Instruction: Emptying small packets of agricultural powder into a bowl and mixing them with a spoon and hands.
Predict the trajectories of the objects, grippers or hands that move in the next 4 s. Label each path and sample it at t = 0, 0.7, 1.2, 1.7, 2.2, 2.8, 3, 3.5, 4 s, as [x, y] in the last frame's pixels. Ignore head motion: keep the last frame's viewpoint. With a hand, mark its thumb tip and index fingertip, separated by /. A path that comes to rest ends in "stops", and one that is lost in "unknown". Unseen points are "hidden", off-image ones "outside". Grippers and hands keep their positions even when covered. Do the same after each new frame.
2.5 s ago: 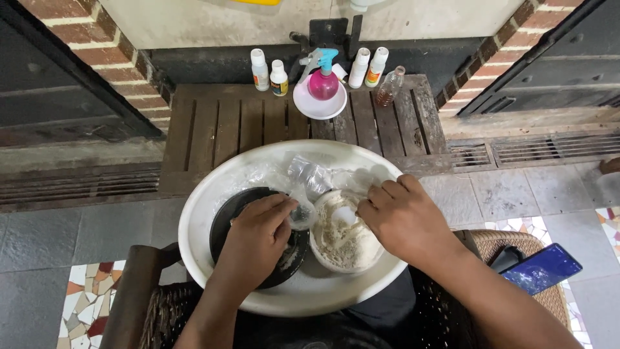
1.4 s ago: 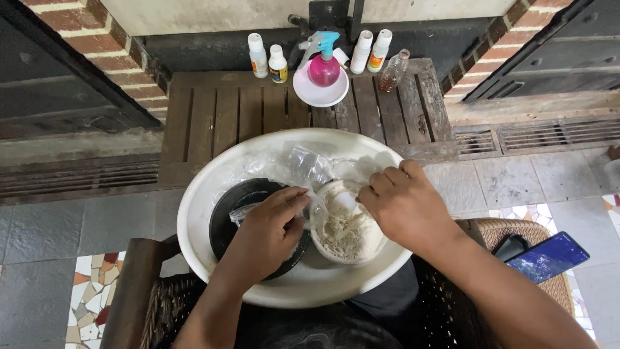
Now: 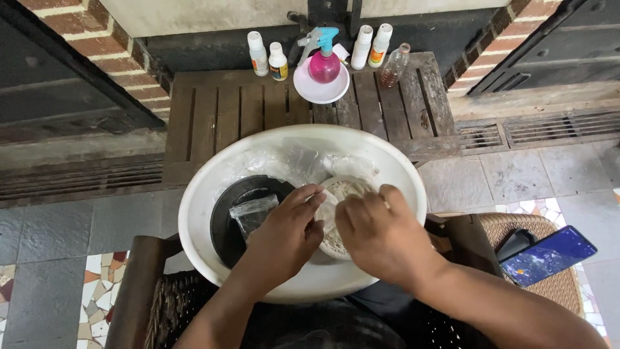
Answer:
white plastic spoon: [328, 204] [351, 182] [353, 183] [356, 188] [355, 184] [357, 184] [358, 182] [342, 204] [324, 207]
small clear plastic packet: [324, 209] [308, 203] [310, 202] [310, 203] [316, 205] [318, 206] [317, 205] [317, 208] [318, 212]
left hand: [320, 222]/[325, 197] [295, 211]/[302, 187] [298, 210]/[304, 186] [299, 211]/[305, 186] [304, 215]/[315, 191] [306, 217]/[313, 192] [306, 217]/[313, 191] [312, 223]/[316, 196] [301, 225]/[314, 195]
right hand: [348, 217]/[349, 206] [378, 178]/[378, 180] [366, 186]/[367, 190] [377, 186]/[384, 191] [378, 187]/[383, 186] [382, 186]/[385, 185] [387, 186]/[386, 184] [376, 211]/[377, 213] [356, 218]/[351, 219]

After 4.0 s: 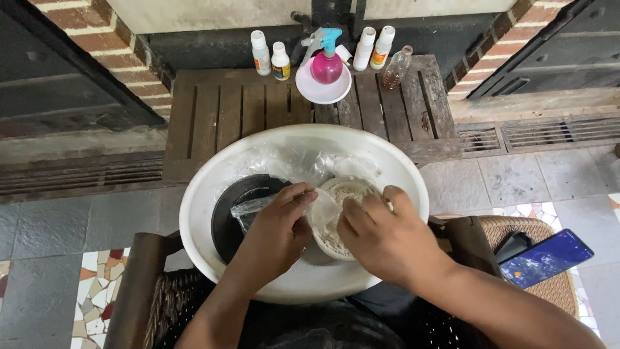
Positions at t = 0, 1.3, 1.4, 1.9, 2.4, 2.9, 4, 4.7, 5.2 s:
white plastic spoon: [326, 206] [355, 189] [352, 192] [348, 195] [350, 192] [348, 195] [360, 189] [324, 207] [352, 195]
left hand: [302, 224]/[315, 194] [296, 211]/[309, 187] [297, 213]/[309, 190] [296, 218]/[314, 194] [296, 218]/[314, 195] [299, 218]/[313, 192] [298, 221]/[313, 195] [308, 224]/[323, 197] [296, 221]/[311, 196]
right hand: [358, 216]/[353, 217] [381, 183]/[384, 193] [378, 187]/[383, 196] [374, 188]/[382, 200] [378, 186]/[385, 198] [374, 190]/[380, 199] [389, 184]/[393, 192] [345, 220]/[341, 223] [387, 194]/[389, 198]

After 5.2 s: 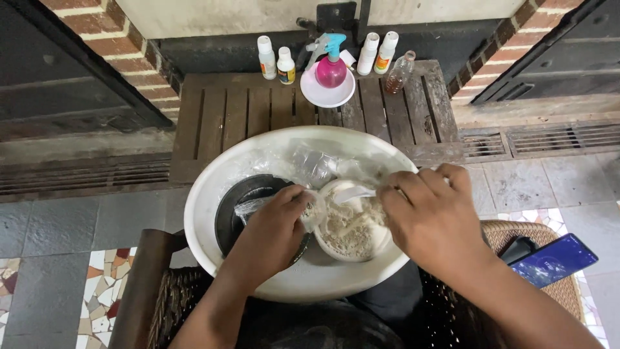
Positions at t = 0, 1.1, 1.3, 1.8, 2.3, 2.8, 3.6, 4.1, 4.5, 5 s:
white plastic spoon: [353, 194] [351, 190] [346, 195] [348, 188] [346, 195] [348, 186] [348, 185] [351, 185] [353, 183] [374, 186]
small clear plastic packet: [313, 210] [311, 196] [309, 197] [299, 191] [300, 196] [300, 196] [300, 198] [303, 201] stops
left hand: [297, 220]/[313, 195] [283, 196]/[306, 177] [288, 200]/[303, 177] [276, 196]/[294, 171] [281, 200]/[297, 177] [280, 199]/[298, 177] [282, 200]/[300, 177] [285, 206]/[301, 183] stops
right hand: [387, 193]/[389, 197] [367, 199]/[367, 198] [357, 201]/[360, 204] [363, 193]/[363, 198] [353, 202]/[362, 212] [362, 189]/[365, 192] [367, 190]/[367, 190] [373, 186]/[374, 191] [376, 189]/[379, 198] [406, 195]/[408, 209]

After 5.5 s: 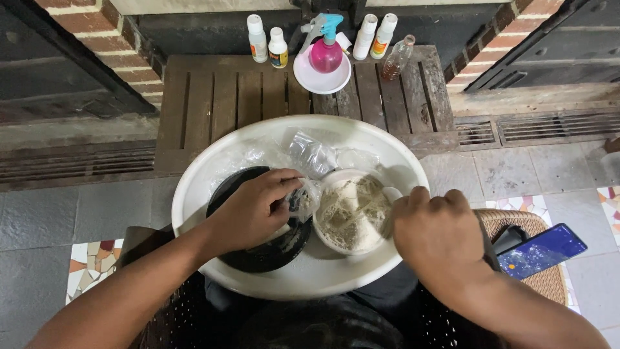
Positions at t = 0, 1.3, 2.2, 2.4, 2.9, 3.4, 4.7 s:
white plastic spoon: [391, 195] [370, 192] [357, 199] [352, 198] [344, 206] [347, 197] [357, 186]
left hand: [285, 204]/[303, 181] [286, 208]/[304, 183] [294, 212]/[312, 193] [295, 208]/[312, 194] [294, 200]/[311, 186] [298, 200]/[312, 181] [300, 204]/[313, 184]
right hand: [408, 205]/[416, 229] [385, 194]/[388, 198] [375, 195]/[380, 197] [375, 195]/[380, 198] [367, 200]/[375, 204] [367, 190]/[378, 196] [385, 185]/[393, 188]

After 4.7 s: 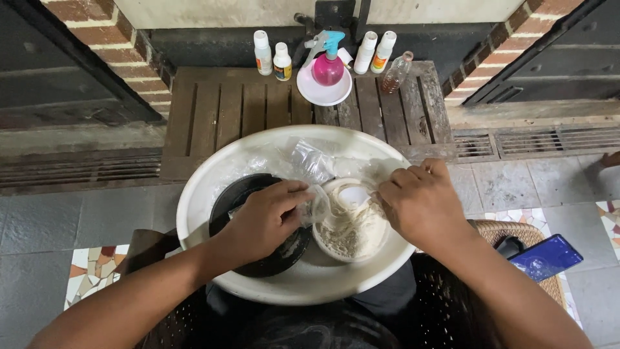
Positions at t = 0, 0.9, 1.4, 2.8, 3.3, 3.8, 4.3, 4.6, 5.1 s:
white plastic spoon: [356, 195] [325, 206] [347, 195] [359, 191] [346, 207] [326, 202] [348, 192] [353, 188] [353, 187]
left hand: [300, 210]/[313, 192] [311, 220]/[324, 197] [305, 213]/[309, 204] [292, 217]/[304, 206] [296, 216]/[306, 208] [293, 216]/[305, 207] [289, 210]/[297, 202] [287, 207]/[299, 201] [284, 211]/[293, 205]
right hand: [383, 193]/[390, 196] [351, 214]/[352, 223] [379, 197]/[384, 199] [387, 188]/[391, 188] [375, 208]/[383, 212] [351, 207]/[353, 211] [382, 201]/[389, 200] [375, 183]/[382, 185] [378, 183]/[383, 186]

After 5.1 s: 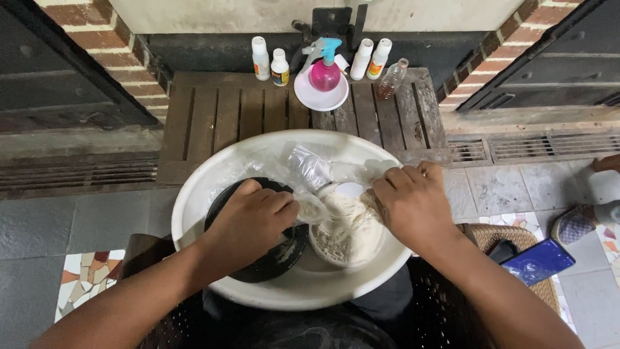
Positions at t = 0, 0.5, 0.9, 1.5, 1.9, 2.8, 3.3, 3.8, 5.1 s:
white plastic spoon: [351, 190] [356, 193] [322, 208] [343, 195] [340, 195] [349, 195] [354, 191] [327, 205] [340, 194]
left hand: [282, 214]/[292, 208] [286, 224]/[294, 211] [301, 222]/[303, 210] [284, 201]/[273, 213] [283, 201]/[273, 214] [286, 206]/[278, 215] [287, 209]/[282, 215] [297, 214]/[296, 213] [287, 204]/[279, 215]
right hand: [375, 186]/[380, 189] [385, 189]/[389, 188] [343, 219]/[348, 217] [365, 192]/[370, 191] [358, 201]/[361, 200] [376, 191]/[377, 187] [381, 189]/[385, 185] [356, 207]/[368, 209] [372, 188]/[371, 190]

